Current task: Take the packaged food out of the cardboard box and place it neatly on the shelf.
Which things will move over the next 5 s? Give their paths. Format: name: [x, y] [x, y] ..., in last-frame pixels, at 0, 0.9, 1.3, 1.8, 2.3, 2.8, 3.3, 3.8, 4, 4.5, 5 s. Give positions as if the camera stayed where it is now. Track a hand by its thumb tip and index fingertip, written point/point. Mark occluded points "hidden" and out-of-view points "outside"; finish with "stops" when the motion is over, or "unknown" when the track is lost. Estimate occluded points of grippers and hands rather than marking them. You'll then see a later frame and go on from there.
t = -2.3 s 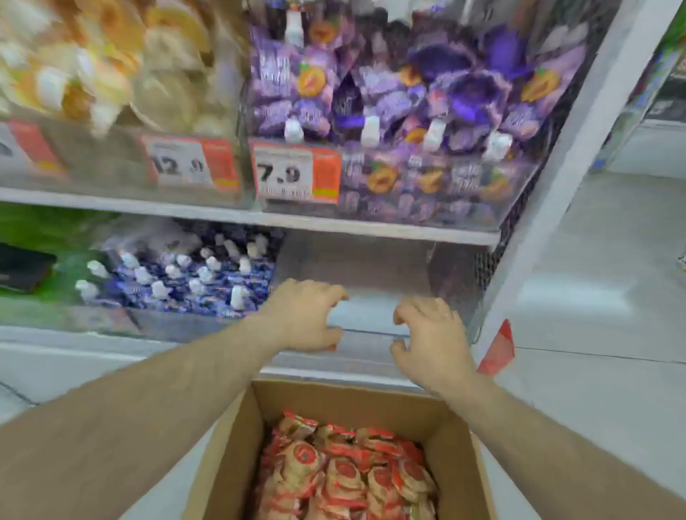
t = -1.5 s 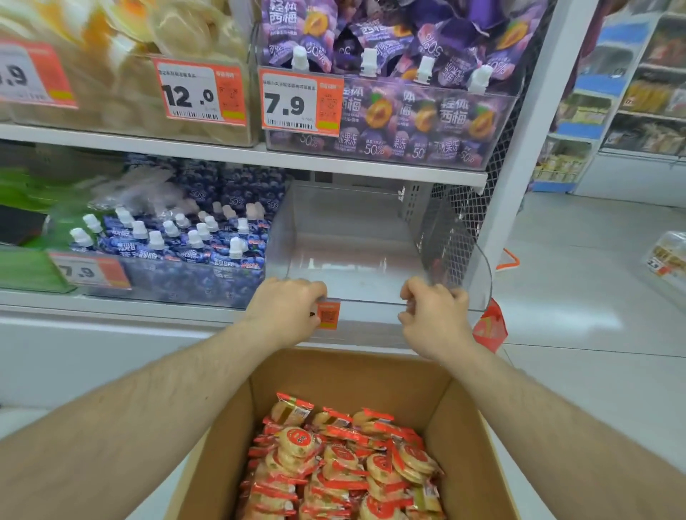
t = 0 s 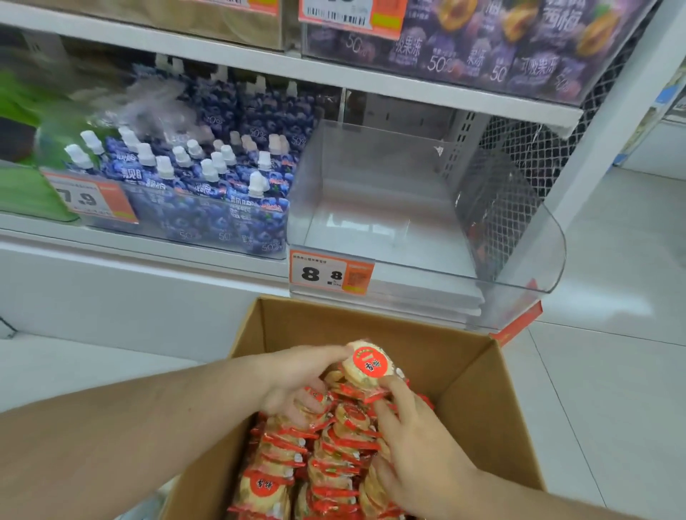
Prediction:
red rice cracker packet: [367, 367] [292, 365] [304, 349] [351, 335] hidden hidden hidden hidden hidden hidden hidden
red rice cracker packet: hidden hidden [393, 406] [394, 318] [361, 320] [397, 187] [347, 189] [339, 187] stops
left hand: [356, 354]/[345, 371] [290, 357]/[313, 324] [297, 335]/[327, 313] [340, 342]/[372, 296] [360, 322]/[365, 275] [310, 211]/[293, 167] [291, 228]/[291, 172] [290, 225]/[295, 169] [292, 224]/[295, 170] [338, 265]/[344, 247] [316, 384]/[329, 365]
right hand: [378, 463]/[374, 410] [340, 430]/[357, 422] [391, 404]/[398, 401] [413, 358]/[417, 351] [380, 331]/[404, 299] [391, 192]/[407, 176] [343, 187]/[359, 185] [336, 189]/[352, 192] [331, 197]/[349, 191] [361, 195]/[358, 197] [331, 434]/[352, 428]

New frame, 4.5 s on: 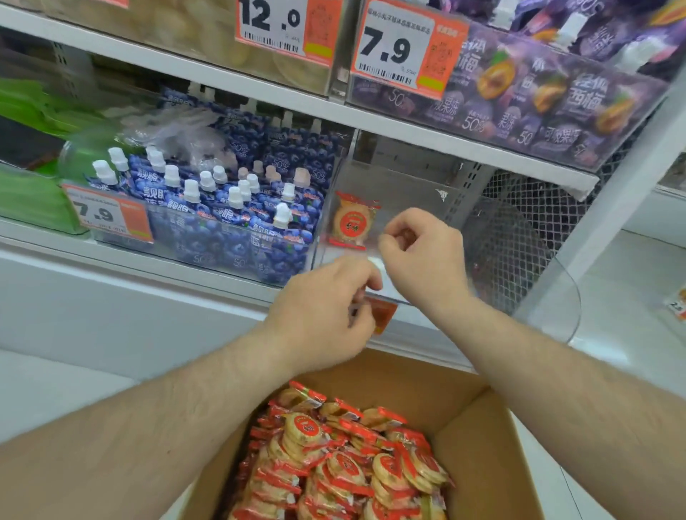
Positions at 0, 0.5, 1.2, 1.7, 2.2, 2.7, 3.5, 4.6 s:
red rice cracker packet: hidden hidden [301, 391] [290, 401] [320, 388] [360, 380] hidden hidden
red rice cracker packet: hidden hidden hidden [321, 488] [404, 421] [400, 390] [396, 350] [349, 229]
left hand: [369, 304]/[377, 286] [326, 426]/[338, 405] [307, 391]/[318, 361] [290, 399]/[314, 384] [308, 405]/[354, 346] [363, 424]/[403, 320] [392, 361]/[402, 249] [316, 265]/[323, 229]
right hand: [389, 235]/[387, 236] [329, 481]/[350, 474] [308, 417]/[310, 410] [308, 487]/[322, 491] [403, 451]/[409, 410] [403, 420]/[414, 376] [407, 361]/[396, 321] [348, 233]/[362, 232]

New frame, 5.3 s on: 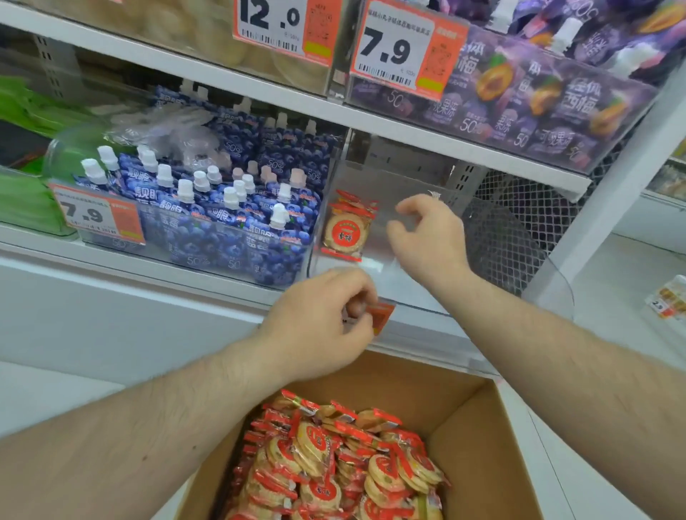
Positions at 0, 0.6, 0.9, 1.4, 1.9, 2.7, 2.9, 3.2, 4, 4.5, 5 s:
red rice cracker packet: hidden hidden hidden [329, 397] [316, 414] [349, 387] [363, 383] [370, 378] hidden hidden hidden
red rice cracker packet: hidden hidden hidden hidden [402, 475] [446, 432] [443, 386] [415, 373] [385, 360] [363, 229] [344, 242]
left hand: [368, 317]/[375, 303] [335, 449]/[346, 434] [334, 448]/[345, 427] [324, 437]/[348, 386] [334, 393]/[352, 387] [362, 362]/[367, 358] [368, 344]/[383, 349] [371, 315]/[415, 349] [373, 356]/[378, 323] [328, 254]/[311, 228] [314, 261]/[317, 226]
right hand: [398, 219]/[399, 205] [377, 484]/[407, 448] [401, 474]/[407, 473] [364, 375]/[353, 394] [409, 495]/[405, 489] [464, 408]/[481, 418] [477, 400]/[470, 391] [429, 395]/[419, 373] [386, 379]/[385, 342] [364, 240]/[371, 229] [337, 244]/[360, 250]

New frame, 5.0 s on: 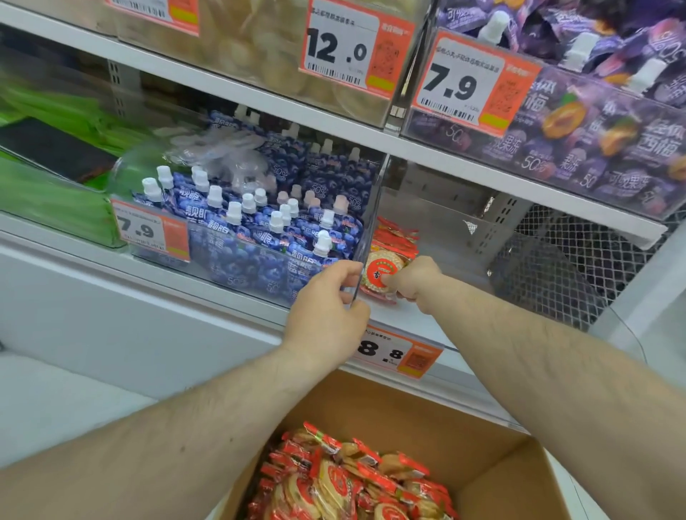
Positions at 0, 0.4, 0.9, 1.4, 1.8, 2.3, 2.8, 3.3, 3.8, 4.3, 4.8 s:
red rice cracker packet: hidden hidden hidden hidden [360, 444] [357, 456] [389, 448] [416, 438] hidden hidden hidden
red rice cracker packet: hidden hidden hidden hidden outside outside [476, 482] [479, 493] [482, 455] [414, 287] [384, 283]
left hand: [359, 295]/[363, 259] [391, 311]/[392, 300] unknown
right hand: [375, 275]/[397, 282] [399, 287]/[414, 283] [390, 478]/[388, 475] [377, 516]/[403, 503] [390, 431]/[390, 448] outside [424, 506]/[478, 433] outside/[484, 407] [449, 446]/[449, 389] [409, 293]/[421, 273] [374, 289]/[390, 283]

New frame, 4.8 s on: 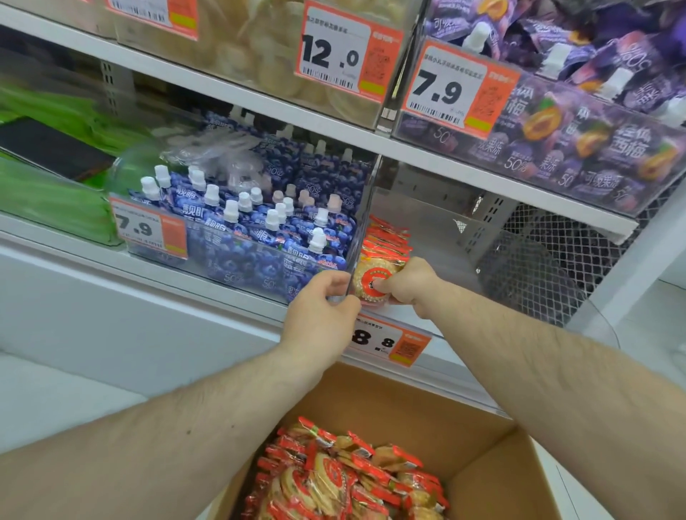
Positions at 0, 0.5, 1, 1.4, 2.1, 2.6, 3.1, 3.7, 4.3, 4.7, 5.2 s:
red rice cracker packet: hidden hidden hidden hidden [322, 407] [323, 419] [369, 412] [410, 451] hidden hidden hidden
red rice cracker packet: hidden hidden hidden hidden [333, 487] [329, 498] [432, 424] [421, 423] [449, 286] [379, 289] [375, 287]
left hand: [353, 296]/[355, 274] [359, 292]/[353, 272] [369, 460]/[381, 454] [359, 484]/[371, 469] [315, 392]/[344, 375] [311, 424]/[351, 392] [358, 434]/[384, 380] [401, 420]/[420, 361] [357, 295]/[341, 272] [363, 294]/[355, 276] [363, 294]/[357, 275]
right hand: [367, 285]/[382, 279] [385, 295]/[390, 281] [413, 412]/[412, 411] outside [351, 422]/[342, 432] outside/[344, 514] [427, 446]/[429, 424] [442, 418]/[460, 366] [448, 292]/[457, 267] [371, 303]/[400, 273] [375, 299]/[420, 252]

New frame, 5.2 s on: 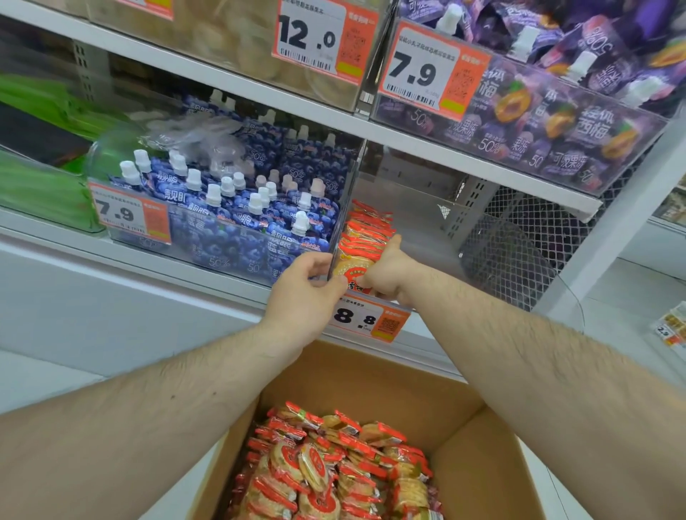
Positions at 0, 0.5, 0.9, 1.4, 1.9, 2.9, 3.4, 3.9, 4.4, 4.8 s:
red rice cracker packet: hidden [321, 478] [312, 466] [345, 431] [329, 434] [368, 382] hidden hidden hidden hidden
red rice cracker packet: hidden hidden hidden outside outside [392, 395] [395, 335] [368, 277] [361, 275] [361, 282]
left hand: [345, 274]/[338, 256] [354, 402]/[359, 398] [325, 435]/[332, 421] [364, 399]/[345, 378] [318, 420]/[343, 400] [379, 400]/[395, 358] [384, 326]/[388, 258] [341, 308]/[354, 282] [341, 310]/[357, 281] [346, 312]/[350, 271]
right hand: [358, 280]/[401, 235] [400, 330]/[392, 325] [307, 498]/[326, 458] [341, 438]/[346, 451] outside [351, 429]/[419, 326] [398, 342]/[403, 297] [372, 301]/[373, 265] [358, 290]/[378, 258] [374, 298]/[395, 251]

